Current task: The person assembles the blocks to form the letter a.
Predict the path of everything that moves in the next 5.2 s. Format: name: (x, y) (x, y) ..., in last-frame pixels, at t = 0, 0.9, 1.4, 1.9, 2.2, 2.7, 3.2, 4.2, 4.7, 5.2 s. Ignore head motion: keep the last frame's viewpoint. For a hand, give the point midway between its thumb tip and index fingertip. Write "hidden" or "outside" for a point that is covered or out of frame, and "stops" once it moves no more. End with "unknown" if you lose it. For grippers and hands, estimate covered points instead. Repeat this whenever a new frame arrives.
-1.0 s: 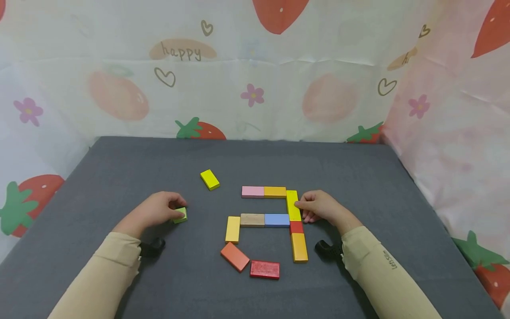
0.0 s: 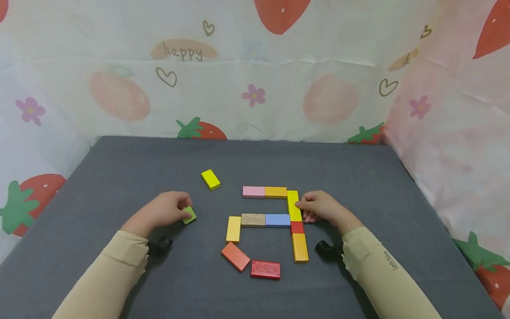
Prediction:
small green square block: (188, 215) (238, 222) (264, 238) (281, 253) (286, 257) (289, 266) stops
left hand: (193, 210) (238, 217) (261, 231) (276, 243) (281, 247) (285, 254) (284, 256) (251, 215) (220, 194) (206, 184)

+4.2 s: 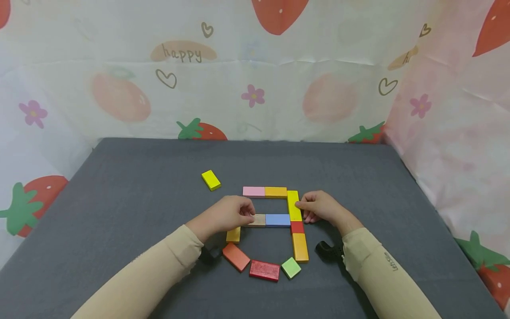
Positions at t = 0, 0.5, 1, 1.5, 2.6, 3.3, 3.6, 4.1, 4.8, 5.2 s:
yellow rectangular block: (210, 180) (210, 180) (210, 180) (211, 179) (222, 187) (272, 213) (292, 240) (308, 260) (311, 268) (315, 270)
left hand: (251, 215) (220, 195) (207, 184) (208, 178) (222, 178) (263, 206) (282, 229) (295, 248) (299, 257) (300, 259)

